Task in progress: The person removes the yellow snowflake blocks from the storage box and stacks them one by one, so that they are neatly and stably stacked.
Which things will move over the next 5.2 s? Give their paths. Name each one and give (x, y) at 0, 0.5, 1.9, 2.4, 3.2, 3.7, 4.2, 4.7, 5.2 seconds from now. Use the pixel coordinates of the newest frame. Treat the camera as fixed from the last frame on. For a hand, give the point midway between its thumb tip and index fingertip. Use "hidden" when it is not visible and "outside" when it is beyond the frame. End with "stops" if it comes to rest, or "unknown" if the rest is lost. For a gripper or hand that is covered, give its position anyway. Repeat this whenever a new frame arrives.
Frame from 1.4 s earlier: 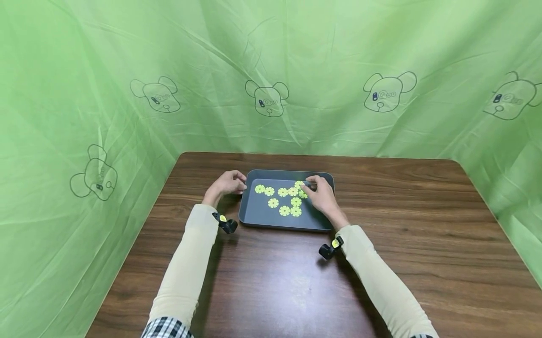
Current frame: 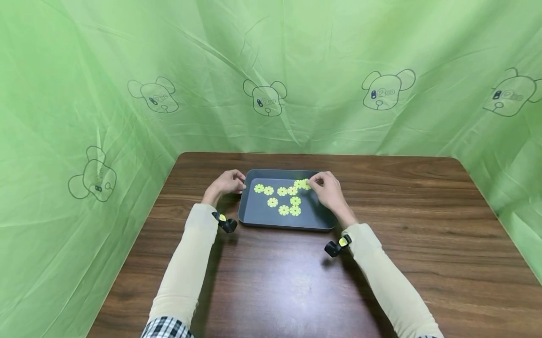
yellow snowflake block: (306, 184) (330, 179) (358, 196) stops
right hand: (309, 183) (335, 177) (365, 196) (368, 195) (345, 181) (320, 184) (300, 198) (295, 209) (296, 212)

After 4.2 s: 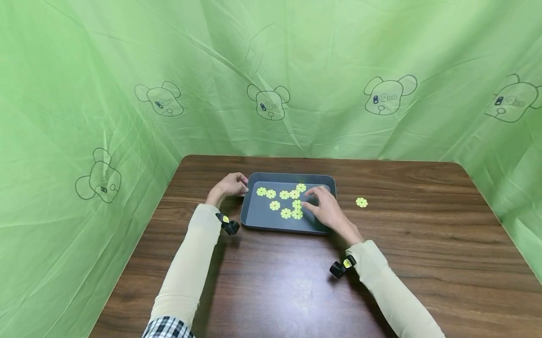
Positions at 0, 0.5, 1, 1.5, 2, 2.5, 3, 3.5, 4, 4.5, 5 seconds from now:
yellow snowflake block: (297, 214) (297, 214) (297, 214) (298, 213) (306, 204) (324, 196) (346, 194) (358, 195) (363, 200) stops
right hand: (303, 200) (297, 212) (298, 215) (301, 212) (309, 203) (329, 195) (352, 193) (366, 194) (369, 199) stops

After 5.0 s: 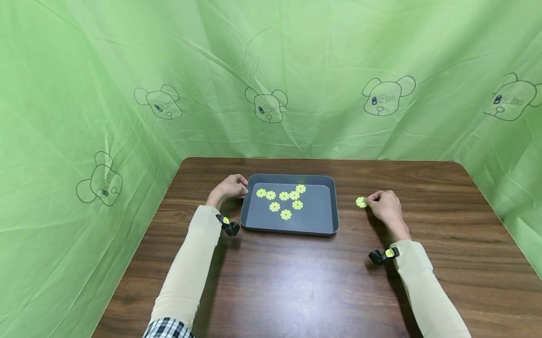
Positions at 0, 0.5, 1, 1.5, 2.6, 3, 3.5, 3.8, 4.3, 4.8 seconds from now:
right hand: (369, 201) (370, 201) (371, 195) (358, 190) (313, 196) (303, 199) (298, 205) (299, 207) (302, 206) (305, 200)

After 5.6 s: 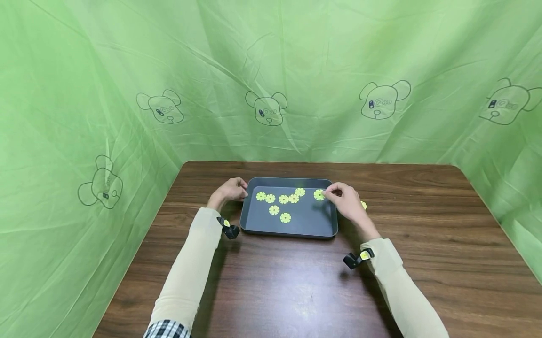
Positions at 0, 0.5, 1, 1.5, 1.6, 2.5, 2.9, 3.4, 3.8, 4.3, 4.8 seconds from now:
yellow snowflake block: (319, 195) (335, 195) (351, 199) (360, 203) stops
right hand: (324, 193) (341, 194) (358, 198) (367, 203) (368, 203) (369, 203) (369, 202) (372, 199) (364, 193) (347, 191) (330, 192)

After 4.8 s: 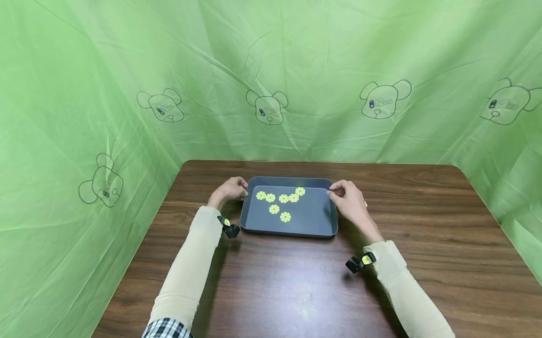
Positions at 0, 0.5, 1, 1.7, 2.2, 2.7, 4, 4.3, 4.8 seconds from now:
yellow snowflake block: (285, 217) (285, 217) (285, 217) (285, 216) (286, 216) (287, 216) (308, 200) (315, 199) (327, 194)
right hand: (330, 191) (308, 200) (294, 210) (285, 218) (287, 219) (289, 216) (314, 200) (320, 198) (334, 193)

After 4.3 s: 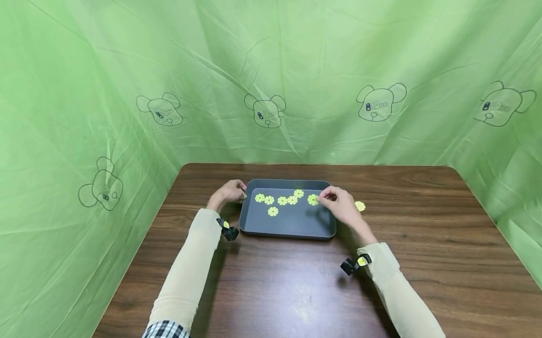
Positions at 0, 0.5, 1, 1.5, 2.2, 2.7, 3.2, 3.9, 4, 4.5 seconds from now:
yellow snowflake block: (313, 200) (325, 194) (337, 194) (351, 196) (359, 203) stops
right hand: (318, 200) (331, 195) (344, 194) (358, 196) (366, 203) (368, 204) (369, 204) (370, 205) (370, 204) (354, 197)

